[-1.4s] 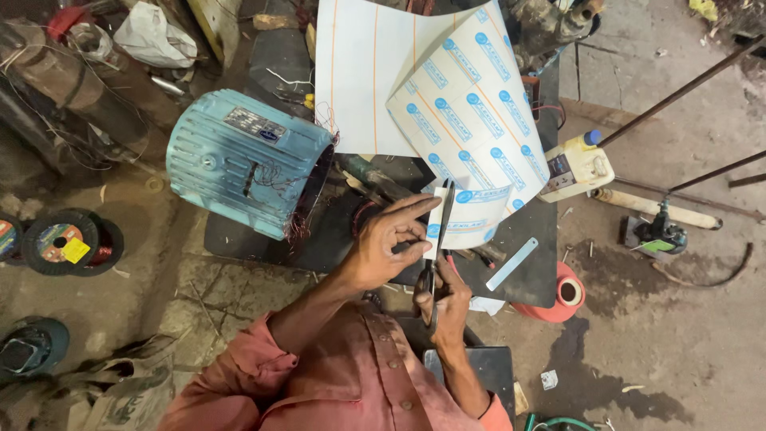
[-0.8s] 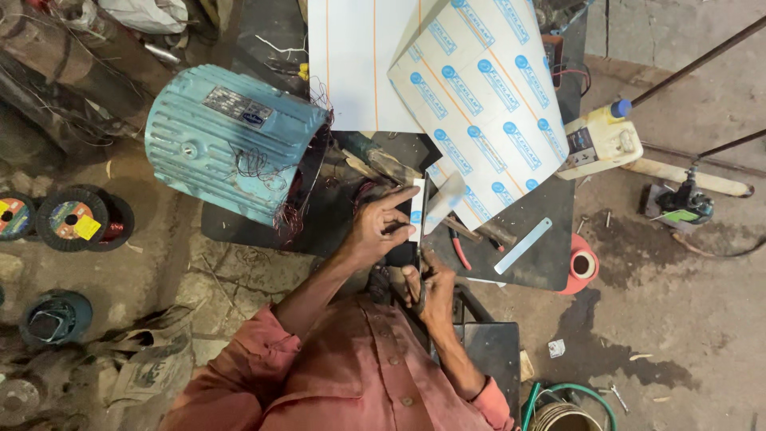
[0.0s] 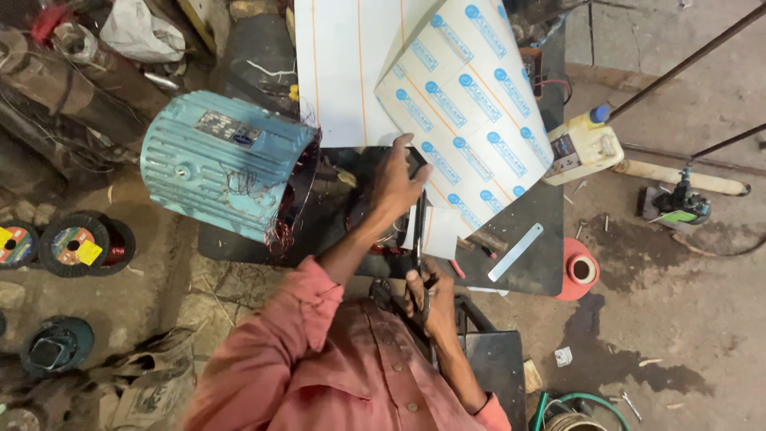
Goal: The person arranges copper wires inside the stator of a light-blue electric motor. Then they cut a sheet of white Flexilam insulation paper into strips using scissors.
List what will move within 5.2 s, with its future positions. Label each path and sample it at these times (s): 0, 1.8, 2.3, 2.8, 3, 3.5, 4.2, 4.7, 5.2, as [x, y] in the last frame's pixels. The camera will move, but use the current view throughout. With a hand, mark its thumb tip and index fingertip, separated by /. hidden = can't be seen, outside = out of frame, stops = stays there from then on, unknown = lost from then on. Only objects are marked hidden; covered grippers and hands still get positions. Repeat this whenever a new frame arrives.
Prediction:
large black scissors: [419, 254] [443, 235] [443, 234] [447, 236] [448, 240] [438, 264] [397, 274] [383, 265] [382, 266]
large curled Flexilam insulation sheet: [421, 90] hidden [387, 37] [376, 27] stops
small rectangular Flexilam paper piece: [433, 232] [433, 232] [433, 232] [419, 234] [423, 231] [411, 199] [384, 225] [333, 238] [319, 240]
right hand: [408, 271]/[410, 255] [435, 255]/[433, 248] [435, 255]/[432, 246] [440, 254]/[434, 245] [443, 261]/[438, 245] [435, 307]/[434, 266] [391, 319]/[398, 275] [364, 308]/[385, 263] [365, 308]/[381, 267]

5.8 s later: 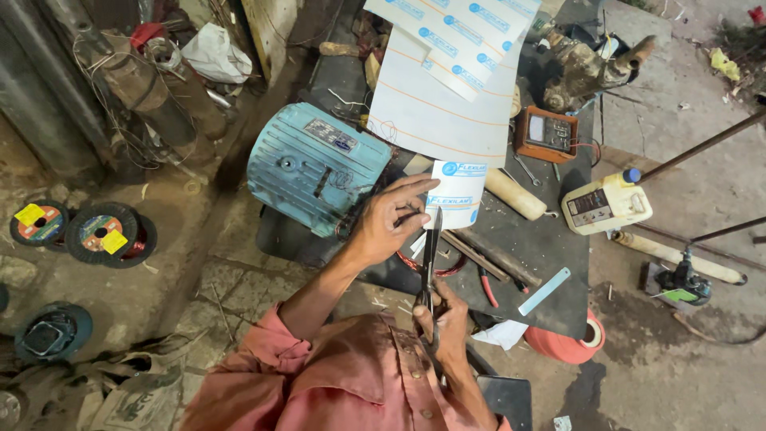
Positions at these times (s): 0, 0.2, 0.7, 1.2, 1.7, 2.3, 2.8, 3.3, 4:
large black scissors: [430, 269] [428, 271] [426, 271] [436, 263] [447, 259] [450, 251] [437, 256] [449, 262] [448, 269]
small rectangular Flexilam paper piece: [456, 194] [457, 195] [458, 196] [477, 205] [492, 217] [475, 207] [452, 225] [443, 227] [435, 225]
narrow insulation paper strip: hidden hidden hidden hidden hidden [454, 216] [439, 225] [428, 199] [428, 199]
left hand: [425, 221]/[438, 183] [424, 221]/[436, 184] [425, 224]/[437, 184] [435, 232]/[449, 194] [448, 228]/[459, 184] [450, 229]/[463, 187] [436, 236]/[443, 201] [421, 232]/[416, 214] [428, 241]/[424, 232]
right hand: [410, 305]/[423, 281] [410, 309]/[420, 283] [407, 310]/[413, 292] [418, 307]/[429, 271] [425, 304]/[443, 260] [427, 289]/[443, 250] [419, 271]/[424, 271] [441, 280]/[438, 269] [438, 296]/[440, 277]

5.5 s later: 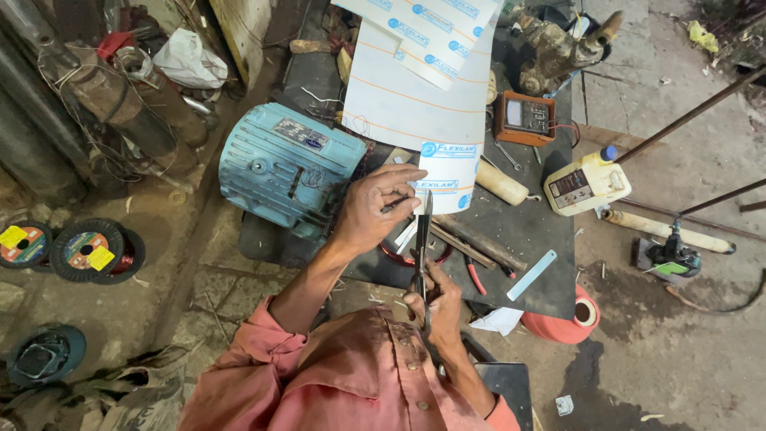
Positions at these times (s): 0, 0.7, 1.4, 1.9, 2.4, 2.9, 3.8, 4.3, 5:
large black scissors: [423, 254] [429, 251] [439, 253] [439, 251] [433, 254] [437, 258] [447, 268] [425, 274] [431, 254]
small rectangular Flexilam paper piece: [446, 177] [463, 191] [473, 202] [468, 200] [450, 207] [434, 242] [431, 223] [453, 170] [459, 181]
narrow insulation paper strip: hidden hidden hidden [438, 211] [431, 222] [419, 187] [408, 185] stops
left hand: [416, 206]/[424, 174] [422, 216]/[432, 181] [435, 221]/[442, 178] [435, 224]/[443, 184] [428, 235]/[435, 197] [420, 198]/[419, 168] [416, 233]/[408, 215] [420, 192]/[427, 171] [427, 208]/[437, 179]
right hand: [405, 298]/[420, 258] [415, 299]/[429, 252] [420, 300]/[433, 252] [415, 296]/[434, 249] [409, 286]/[425, 257] [424, 278]/[428, 264] [436, 298]/[440, 273] [412, 315]/[424, 277] [413, 297]/[427, 253]

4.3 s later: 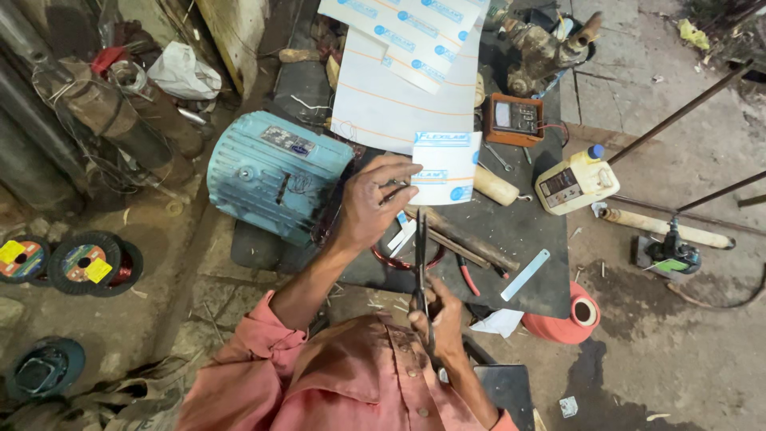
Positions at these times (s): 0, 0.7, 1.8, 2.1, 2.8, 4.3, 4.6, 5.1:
large black scissors: [421, 273] [427, 252] [437, 256] [439, 254] [445, 250] [447, 268] [439, 273] [409, 274]
small rectangular Flexilam paper piece: [444, 168] [450, 178] [475, 195] [471, 191] [477, 199] [421, 253] [418, 214] [418, 179]
narrow insulation paper strip: hidden hidden hidden hidden [444, 214] [400, 237] hidden hidden
left hand: [413, 191]/[419, 169] [420, 206]/[429, 177] [435, 217]/[445, 182] [436, 219]/[447, 176] [438, 234]/[446, 195] [411, 270]/[416, 263] [398, 215]/[398, 202] [399, 198]/[400, 169]
right hand: [409, 315]/[421, 276] [409, 296]/[423, 252] [414, 302]/[430, 253] [413, 298]/[432, 255] [418, 295]/[437, 244] [438, 290]/[439, 270] [426, 318]/[433, 284] [397, 320]/[410, 277]

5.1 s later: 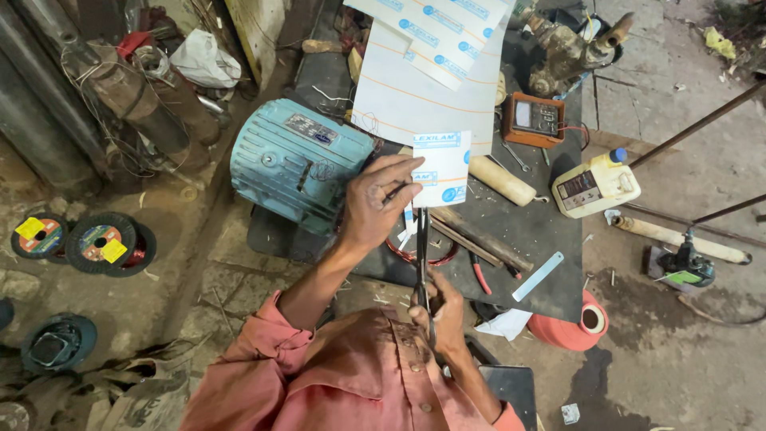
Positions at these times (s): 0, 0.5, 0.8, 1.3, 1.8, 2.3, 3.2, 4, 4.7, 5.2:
large black scissors: [423, 266] [429, 256] [428, 256] [431, 257] [428, 256] [427, 257] [441, 251] [431, 255] [445, 263] [450, 253]
small rectangular Flexilam paper piece: [440, 169] [455, 177] [455, 178] [456, 181] [454, 180] [461, 184] [477, 210] [452, 219] [396, 234] [406, 231]
narrow insulation paper strip: hidden hidden hidden hidden hidden hidden [442, 212] [429, 222] [385, 205] [385, 205]
left hand: [418, 189]/[421, 159] [427, 205]/[435, 165] [426, 205]/[435, 164] [426, 207]/[437, 168] [423, 207]/[436, 167] [424, 209]/[441, 167] [436, 223]/[451, 180] [426, 231]/[435, 196] [395, 255]/[382, 215] [389, 229]/[394, 218]
right hand: [409, 310]/[422, 269] [414, 300]/[428, 258] [411, 301]/[427, 257] [412, 303]/[425, 261] [406, 299]/[427, 258] [400, 300]/[427, 257] [412, 297]/[437, 248] [409, 274]/[422, 258] [432, 281]/[438, 270] [432, 272]/[442, 260]

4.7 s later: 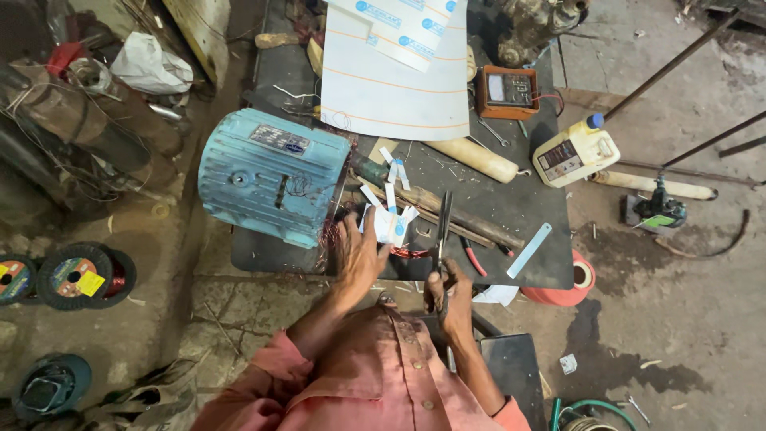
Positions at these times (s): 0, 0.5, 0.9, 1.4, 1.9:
large black scissors: [439, 251] [444, 241] [454, 222] [425, 268] [419, 249]
small rectangular Flexilam paper piece: [387, 226] [397, 225] [413, 226] [418, 157] [438, 172]
left hand: [387, 247]/[370, 209] [379, 224]/[384, 212] [403, 229]/[405, 214] [399, 176]/[400, 148] [413, 201]/[422, 158]
right hand: [429, 272]/[432, 258] [428, 263]/[435, 248] [425, 240]/[437, 217] [412, 313]/[423, 268] [404, 294]/[413, 247]

